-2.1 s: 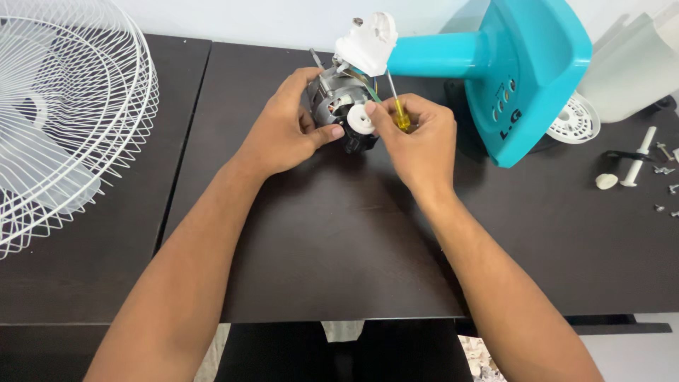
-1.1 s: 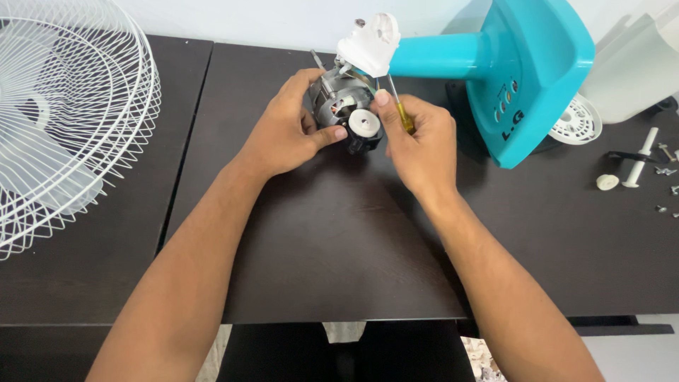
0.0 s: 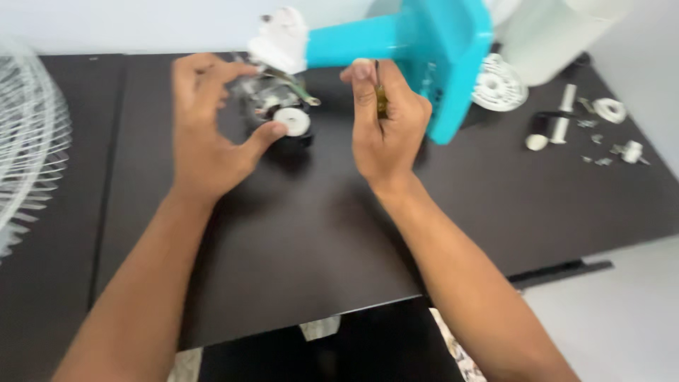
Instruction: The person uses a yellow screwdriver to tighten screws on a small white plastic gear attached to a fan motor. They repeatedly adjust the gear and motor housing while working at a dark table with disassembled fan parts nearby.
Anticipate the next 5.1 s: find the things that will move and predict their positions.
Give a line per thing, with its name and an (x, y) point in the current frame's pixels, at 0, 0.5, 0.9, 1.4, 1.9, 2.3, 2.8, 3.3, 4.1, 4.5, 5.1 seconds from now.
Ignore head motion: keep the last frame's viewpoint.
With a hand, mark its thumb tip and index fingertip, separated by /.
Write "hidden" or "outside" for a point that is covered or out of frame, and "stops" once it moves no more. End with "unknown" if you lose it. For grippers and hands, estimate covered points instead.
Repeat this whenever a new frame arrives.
yellow screwdriver: (381, 98) (586, 122) (598, 141) (594, 142) (606, 148) (605, 138) (575, 145) (467, 181) (334, 114) (327, 124) (315, 133)
left hand: (289, 126)/(247, 80) (279, 118)/(247, 93) (265, 123)/(231, 110) (252, 122)/(226, 118) (244, 101)/(225, 107) (240, 94)/(223, 106) (236, 91)/(222, 111) (259, 101)/(234, 85) (280, 124)/(269, 104) (284, 126)/(273, 111) (280, 124)/(271, 112)
right hand: (359, 61)/(352, 80) (592, 86)/(552, 102) (578, 144)/(597, 142) (579, 146)/(594, 150) (590, 156)/(601, 158) (589, 150)/(599, 150) (564, 156)/(566, 156) (464, 190)/(461, 188) (296, 100)/(300, 91) (300, 114)/(298, 99) (305, 118)/(293, 111)

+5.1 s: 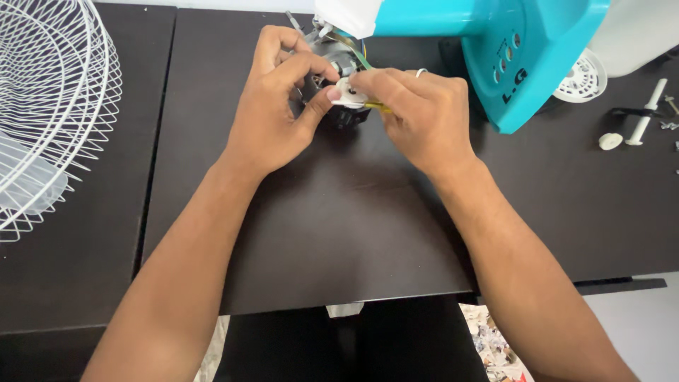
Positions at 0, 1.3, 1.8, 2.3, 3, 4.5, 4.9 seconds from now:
yellow screwdriver: (378, 106) (479, 88) hidden hidden hidden (445, 34) (447, 26)
left hand: (340, 92)/(332, 77) (338, 104)/(347, 86) (353, 123)/(348, 93) (351, 122)/(347, 93) (351, 121)/(345, 89) (354, 118)/(344, 92) (355, 109)/(346, 89)
right hand: (368, 89)/(359, 78) (458, 57)/(438, 54) (531, 261)/(516, 248) (491, 277)/(480, 259) (438, 208)/(430, 183) (408, 39)/(407, 34) (417, 33)/outside

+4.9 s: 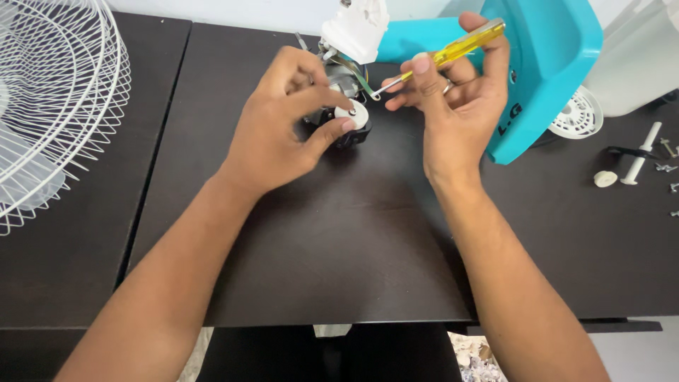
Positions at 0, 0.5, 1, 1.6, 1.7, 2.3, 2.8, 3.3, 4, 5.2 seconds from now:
yellow screwdriver: (448, 53) (448, 48) (432, 53) (408, 57) (408, 56) (400, 59) (415, 54) (405, 56) (407, 56) (412, 54)
left hand: (356, 125)/(349, 106) (435, 291)/(459, 236) (345, 108)/(342, 75) (352, 134)/(351, 102) (352, 134)/(351, 102) (351, 133)/(350, 100) (352, 131)/(347, 96) (352, 131)/(344, 97) (352, 133)/(347, 100) (355, 131)/(352, 106)
right hand: (420, 58)/(465, 21) (414, 56)/(463, 14) (398, 70)/(485, 2) (376, 78)/(455, 4) (381, 76)/outside (389, 68)/(428, 11) (403, 63)/(457, 9) (392, 64)/(438, 8) stops

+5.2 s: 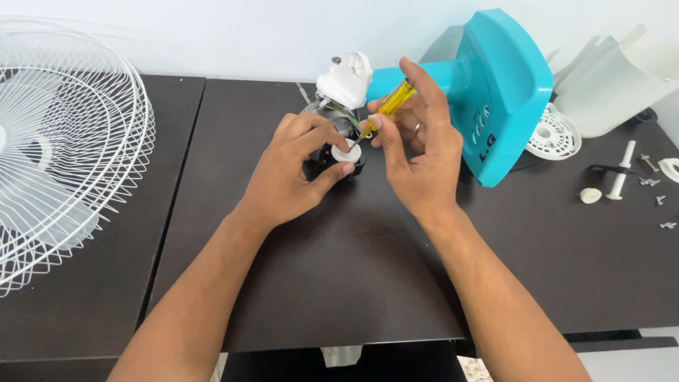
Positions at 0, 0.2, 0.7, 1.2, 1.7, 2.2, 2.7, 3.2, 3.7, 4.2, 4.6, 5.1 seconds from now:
yellow screwdriver: (389, 106) (389, 106) (389, 109) (381, 109) (387, 109) (389, 116) (385, 120) (380, 113) (389, 111) (382, 117) (377, 118) (372, 115)
metal fan motor with teal stand: (330, 127) (329, 128) (329, 130) (329, 129) (329, 130) (328, 132) (328, 131) (328, 132) (330, 140) (325, 139) stops
left hand: (348, 171)/(344, 149) (349, 171)/(343, 149) (347, 172)/(336, 151) (350, 171)/(343, 154) (349, 172)/(343, 154) (348, 171)/(337, 142) (349, 171)/(338, 142) (349, 172)/(338, 143) (347, 166)/(327, 122) (337, 163)/(326, 128) stops
right hand: (378, 117)/(408, 68) (373, 121)/(409, 70) (377, 122)/(413, 72) (381, 115)/(405, 68) (386, 112)/(405, 74) (378, 116)/(398, 82) (374, 121)/(398, 83) (368, 119)/(394, 76) (359, 115)/(401, 71) (363, 118)/(395, 80) (359, 125)/(391, 84) (367, 130)/(392, 85)

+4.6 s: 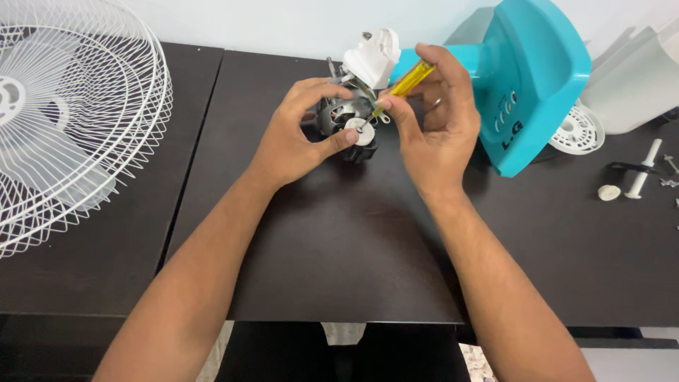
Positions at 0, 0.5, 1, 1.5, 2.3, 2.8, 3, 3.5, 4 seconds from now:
left hand: (356, 136)/(347, 96) (356, 133)/(348, 94) (357, 133)/(349, 95) (361, 134)/(349, 94) (363, 141)/(349, 95) (363, 146)/(348, 96) (365, 147)/(349, 98) (366, 157)/(349, 102) (365, 156)/(347, 102)
right hand: (383, 93)/(422, 49) (391, 99)/(423, 50) (388, 97)/(411, 53) (386, 93)/(420, 43) (388, 90)/(417, 45) (374, 97)/(416, 54) (388, 99)/(416, 45) (381, 95)/(419, 54) (382, 86)/(410, 43)

